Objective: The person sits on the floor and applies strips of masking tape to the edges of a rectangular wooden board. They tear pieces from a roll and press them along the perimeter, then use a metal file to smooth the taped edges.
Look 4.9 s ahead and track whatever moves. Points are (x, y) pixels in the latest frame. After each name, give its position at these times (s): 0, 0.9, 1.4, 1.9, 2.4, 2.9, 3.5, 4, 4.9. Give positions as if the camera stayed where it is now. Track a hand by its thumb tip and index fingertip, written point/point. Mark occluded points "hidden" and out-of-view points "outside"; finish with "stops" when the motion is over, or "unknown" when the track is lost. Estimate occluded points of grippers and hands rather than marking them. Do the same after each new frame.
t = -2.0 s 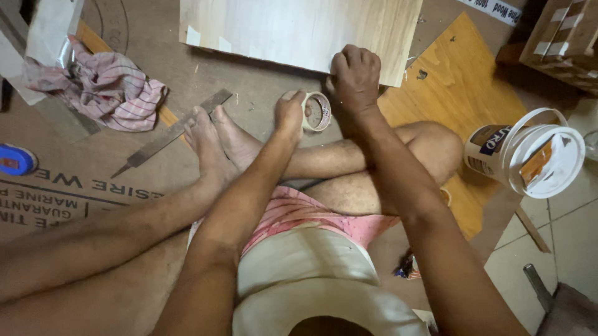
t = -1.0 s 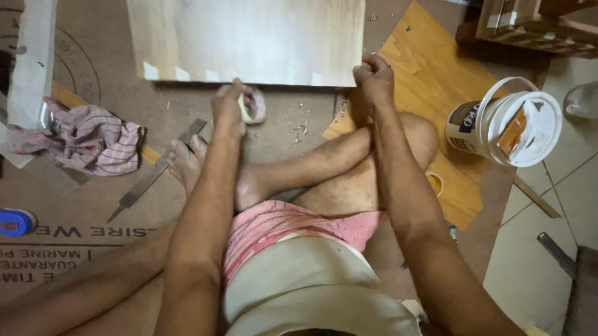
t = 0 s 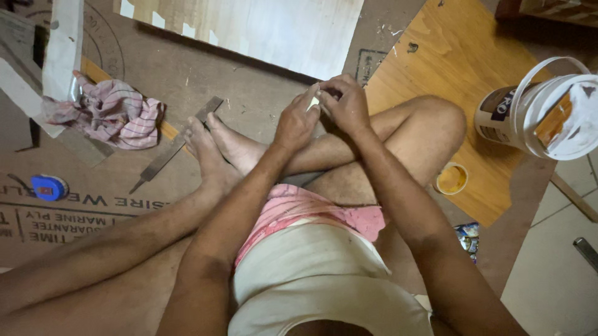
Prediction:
masking tape roll: (316, 103) (317, 109) (314, 107) (315, 112) (317, 111) (317, 110) (314, 111) (321, 115) (308, 123)
pale rectangular wooden board: (252, 19) (252, 19) (252, 19) (252, 19) (266, 28) (253, 27) (256, 35) (257, 38) (257, 25)
left hand: (316, 107)/(315, 83) (319, 111)/(311, 90) (321, 111)/(313, 92) (319, 89)/(321, 93) (320, 89)/(321, 96) (320, 87)/(318, 93) (317, 88)/(320, 92) (317, 90)/(321, 94) (298, 101)/(302, 107)
right hand: (318, 92)/(322, 87) (328, 94)/(329, 73) (323, 98)/(326, 96) (319, 76)/(323, 73) (318, 77)/(334, 53) (320, 78)/(327, 60) (320, 86)/(319, 70) (320, 78)/(316, 69) (319, 75)/(315, 65)

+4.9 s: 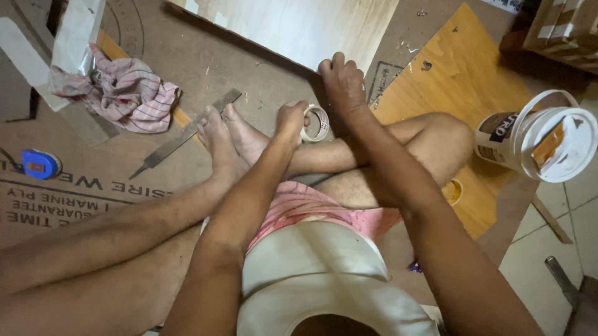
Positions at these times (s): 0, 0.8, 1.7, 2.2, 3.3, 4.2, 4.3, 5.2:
masking tape roll: (314, 123) (304, 94) (306, 113) (313, 112) (321, 112) (320, 127) stops
pale rectangular wooden board: (290, 19) (291, 13) (298, 35) (306, 26) (306, 26) (306, 26) (306, 26) (307, 31)
left hand: (307, 101)/(310, 107) (302, 72)/(305, 71) (314, 105)/(312, 98) (321, 110)/(319, 98) (327, 104)/(324, 105) (322, 106)/(324, 112) (325, 105)/(327, 112) (326, 101)/(325, 111)
right hand: (331, 78)/(330, 67) (365, 68)/(366, 62) (332, 91)/(339, 77) (336, 91)/(341, 87) (334, 87)/(339, 87) (353, 80)/(353, 72) (344, 90)/(348, 71) (327, 87)/(358, 42)

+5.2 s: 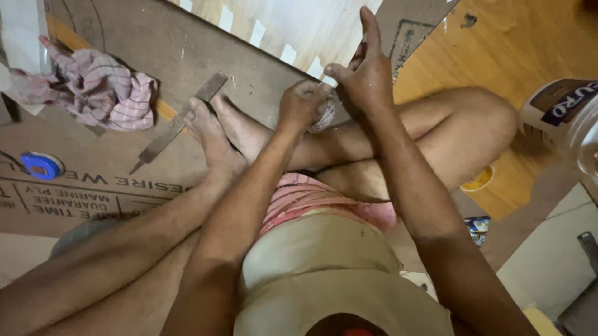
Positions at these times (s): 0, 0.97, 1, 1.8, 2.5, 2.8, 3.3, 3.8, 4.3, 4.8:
masking tape roll: (323, 112) (321, 110) (321, 110) (319, 106) (313, 103) stops
pale rectangular wooden board: (285, 19) (286, 54) (286, 53) (285, 47) (280, 16) outside outside outside outside outside
flat metal file: (179, 123) (179, 123) (179, 123) (179, 123) (179, 123) (182, 108) (187, 83) (166, 76) outside outside
left hand: (329, 84)/(328, 95) (323, 83)/(328, 87) (323, 82)/(328, 86) (307, 79)/(313, 87) (320, 95)/(299, 65) (216, 63)/(207, 44) (168, 103)/(161, 92) (171, 99)/(155, 93) (185, 26)/(167, 16) outside
right hand: (328, 71)/(367, 5) (332, 79)/(331, 69) (332, 77)/(332, 69) (322, 79)/(333, 62) (341, 77)/(344, 53) (366, 25)/(388, 3) (368, 11)/outside outside outside outside

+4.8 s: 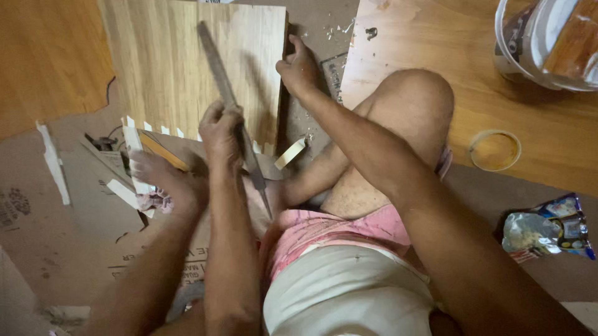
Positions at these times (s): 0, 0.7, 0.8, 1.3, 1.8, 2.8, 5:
pale rectangular wooden board: (194, 73) (191, 74) (191, 67) (197, 72) (196, 59) (191, 75) (191, 75)
flat metal file: (234, 117) (262, 109) (263, 98) (269, 55) (254, 57) (270, 45) (276, 66)
left hand: (239, 109)/(236, 103) (266, 107)/(262, 94) (269, 98)/(262, 86) (270, 61)/(259, 29) (256, 54)/(242, 27) (263, 56)/(263, 34) (206, 52)/(182, 55)
right hand: (281, 64)/(295, 35) (275, 29)/(281, 25) (276, 30)/(279, 29) (281, 32)/(285, 25) (279, 19)/(287, 20) unknown

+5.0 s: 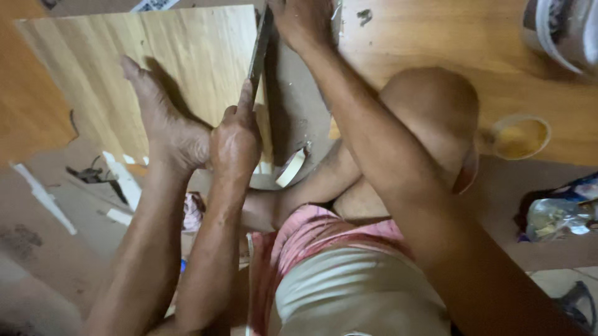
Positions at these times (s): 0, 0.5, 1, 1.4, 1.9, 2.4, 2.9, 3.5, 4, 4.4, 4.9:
pale rectangular wooden board: (163, 89) (163, 89) (163, 89) (163, 89) (163, 89) (163, 89) (163, 89) (163, 89) (163, 89) (163, 89) (176, 75)
flat metal file: (254, 75) (255, 93) (264, 90) (263, 105) (260, 116) (269, 125) (273, 127) (267, 122) (263, 125) (267, 136) outside
left hand: (162, 76)/(145, 63) (156, 123)/(115, 55) (259, 135)/(254, 102) (260, 146)/(255, 115) (258, 152)/(253, 122) (272, 160)/(259, 134) (268, 166)/(261, 139) (271, 164)/(263, 138) (272, 167)/(265, 148) (258, 189)/(249, 174) (162, 78)/(169, 52)

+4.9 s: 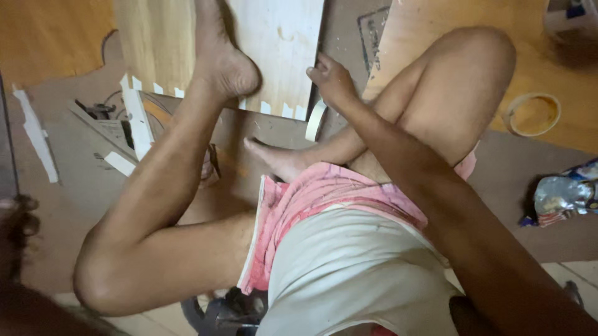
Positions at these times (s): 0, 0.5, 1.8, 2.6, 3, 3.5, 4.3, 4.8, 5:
pale rectangular wooden board: (220, 39) (209, 39) (78, 63) stops
pink checked rag: (208, 164) hidden (13, 86) (320, 20) (319, 54) (309, 103) hidden hidden hidden
wide white strip: (138, 119) (138, 119) hidden (255, 94) (234, 130) hidden hidden hidden (236, 187)
left hand: (222, 21)/(227, 7) outside (3, 117)/(16, 110) (256, 147)/(242, 132) (153, 53)/(200, 37) unknown
right hand: (307, 70)/(316, 50) (314, 76)/(319, 49) (203, 130)/(178, 59) outside (293, 56)/(295, 58) (291, 143)/(290, 138) (268, 80)/(269, 67) (312, 66)/(314, 52) (349, 12)/outside

